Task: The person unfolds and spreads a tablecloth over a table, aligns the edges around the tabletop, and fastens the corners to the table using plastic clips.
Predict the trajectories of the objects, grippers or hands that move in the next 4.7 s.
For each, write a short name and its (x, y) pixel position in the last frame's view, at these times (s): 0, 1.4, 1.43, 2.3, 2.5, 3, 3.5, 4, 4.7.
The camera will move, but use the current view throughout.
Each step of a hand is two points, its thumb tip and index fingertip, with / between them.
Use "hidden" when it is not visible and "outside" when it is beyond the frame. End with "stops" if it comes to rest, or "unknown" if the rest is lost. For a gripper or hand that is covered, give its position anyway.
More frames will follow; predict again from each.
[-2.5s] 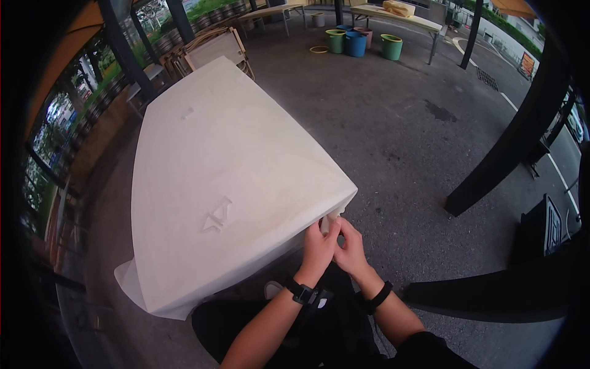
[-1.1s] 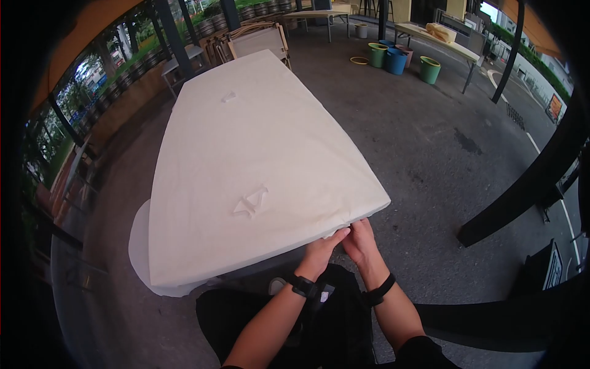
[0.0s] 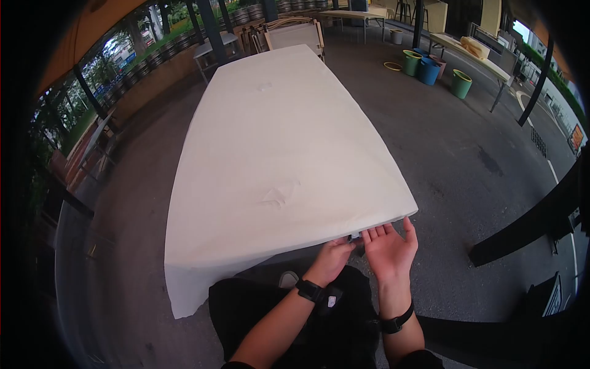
white tablecloth: (279, 152) (247, 169) (247, 169) (232, 173) (234, 171) (234, 171) (239, 168) (244, 164) (238, 168)
left hand: (353, 246)/(356, 219) (189, 279)/(178, 270) (188, 279)/(180, 270) (197, 272)/(204, 268) (200, 273)/(204, 266) (200, 266)/(202, 258) (203, 258)/(204, 251) (193, 263)/(197, 255) (186, 272)/(193, 257)
right hand: (406, 218)/(379, 210) (401, 207)/(387, 190) (402, 209)/(388, 191) (220, 274)/(212, 271) (224, 272)/(215, 268) (224, 277)/(223, 269) (220, 270)/(217, 255) (228, 241)/(230, 230) (225, 233)/(216, 231)

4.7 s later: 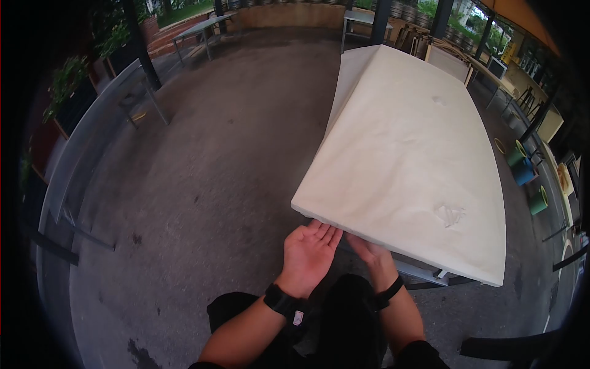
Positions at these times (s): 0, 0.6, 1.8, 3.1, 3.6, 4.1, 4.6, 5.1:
clear plastic clip: (444, 214) (444, 214) (444, 214) (327, 256) (318, 236) (322, 229) (322, 225) (324, 216)
left hand: (314, 226)/(328, 213) (313, 206)/(340, 209) (312, 191)/(334, 183) (324, 254)/(332, 255) (315, 235)/(321, 231) (315, 230)/(321, 227) (319, 225)/(324, 222) (319, 224)/(327, 222)
right hand: (370, 209)/(353, 198) (347, 235)/(347, 219) (458, 241)/(459, 236) (341, 259)/(336, 252) (333, 253)/(332, 241) (316, 241)/(314, 240) (316, 236)/(316, 234) (319, 229)/(318, 222)

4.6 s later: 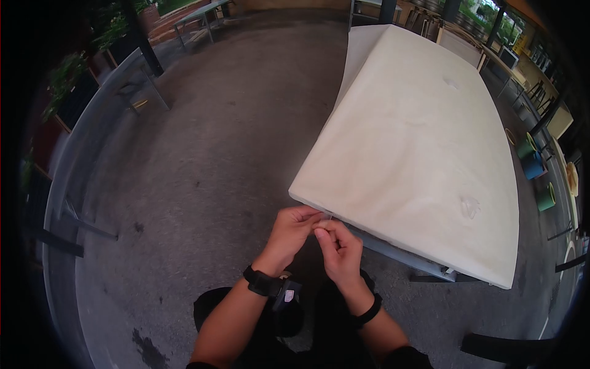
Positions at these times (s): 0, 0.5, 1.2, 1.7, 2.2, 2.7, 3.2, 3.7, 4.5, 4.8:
clear plastic clip: (324, 216) (326, 207) (340, 204) stops
clear plastic clip: (469, 207) (469, 207) (470, 212) (472, 238) (457, 319) (476, 290) (483, 284) (495, 277) (501, 276) (503, 276)
left hand: (320, 215)/(327, 212) (321, 215)/(330, 213) (337, 191)/(339, 182) (329, 225)/(337, 215) (468, 309)/(469, 317) (475, 291)/(477, 288) (481, 284)/(482, 281) (491, 282)/(490, 282) (478, 292)/(491, 273) (470, 295)/(479, 276)
right hand: (317, 229)/(317, 227) (320, 222)/(320, 213) (468, 231)/(470, 217) (468, 249)/(482, 230) (459, 316)/(472, 313) (480, 299)/(477, 297) (487, 293)/(483, 291) (501, 286)/(493, 286) (493, 290)/(504, 280) (478, 300)/(494, 299)

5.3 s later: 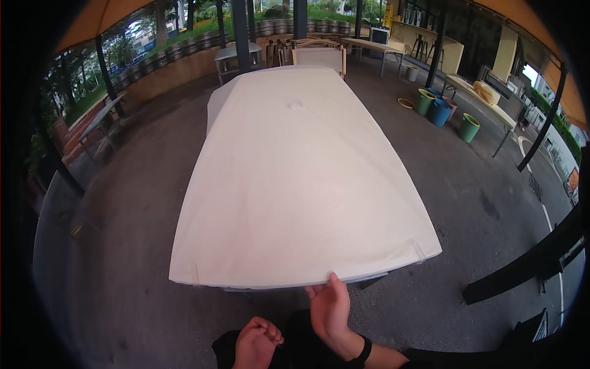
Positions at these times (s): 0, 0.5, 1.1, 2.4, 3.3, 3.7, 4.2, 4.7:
bunch of clear plastic clips: (295, 105) (295, 105) (295, 105) (295, 105) (405, 123) (322, 91) (297, 84) (298, 90)
left hand: (262, 329)/(266, 326) (265, 332)/(273, 332) outside (216, 250)/(226, 256) (233, 98)/(235, 100) (243, 89)/(243, 91) (208, 80)/(208, 83) (261, 67)/(261, 69)
right hand: (331, 278)/(326, 266) (310, 278)/(309, 275) (455, 260)/(438, 271) (484, 229)/(493, 218) (399, 152)/(408, 149) (316, 110)/(327, 109) (291, 101)/(301, 103) (291, 99)/(300, 101)

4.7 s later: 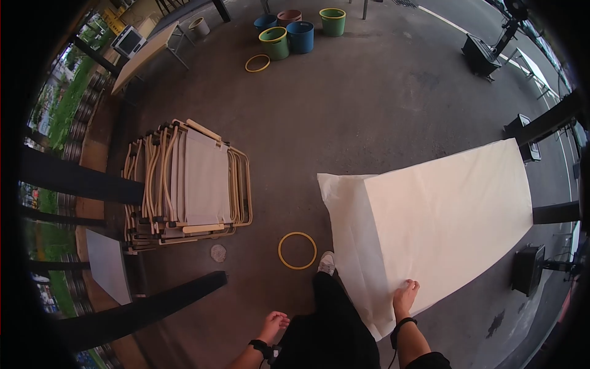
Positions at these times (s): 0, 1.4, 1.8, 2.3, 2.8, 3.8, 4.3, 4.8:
white tablecloth: (438, 226) (437, 219) (440, 222) (443, 221) (446, 215) (444, 218) (441, 217) (438, 222)
bunch of clear plastic clips: (405, 285) (405, 267) stops
left hand: (280, 315)/(285, 316) (381, 207)/(394, 193) (382, 204)/(391, 191) (392, 174)/(384, 171) (387, 161)/(379, 159) (354, 180)/(356, 175) (345, 174)/(347, 168) (368, 298)/(375, 296)
right hand: (402, 290)/(408, 281) (400, 302)/(413, 304) (399, 306)/(409, 308) (403, 316)/(410, 311) (397, 308)/(405, 306) (378, 308)/(374, 310) (372, 308)/(371, 310) (367, 294)/(372, 298)

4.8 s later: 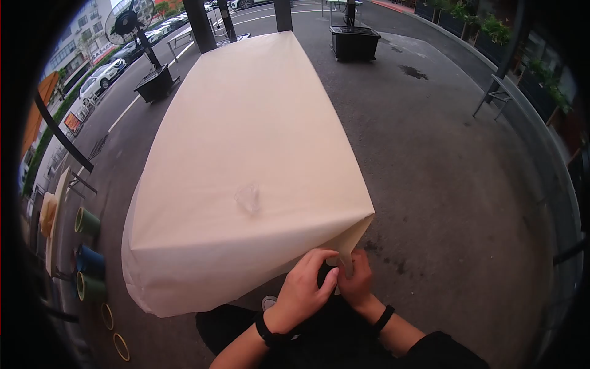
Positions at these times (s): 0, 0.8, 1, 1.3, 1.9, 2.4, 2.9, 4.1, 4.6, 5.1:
white tablecloth: (249, 148) (248, 147) (248, 156) (247, 156) (246, 155) (238, 151) (206, 163) (201, 169) (210, 158) (210, 157)
left hand: (331, 270)/(326, 254) (322, 243)/(326, 240) (314, 246)/(318, 240) (305, 251)/(321, 256) (315, 236)/(313, 227) (308, 228)/(316, 223) (273, 286)/(285, 279) (158, 270)/(157, 269) stops
right hand: (340, 263)/(347, 252) (350, 245)/(344, 236) (339, 247)/(333, 239) (325, 236)/(322, 231) (326, 221)/(321, 222) (348, 227)/(330, 225) (345, 214)/(321, 199) (334, 215)/(323, 187) (332, 216)/(324, 193) (327, 213)/(323, 186)

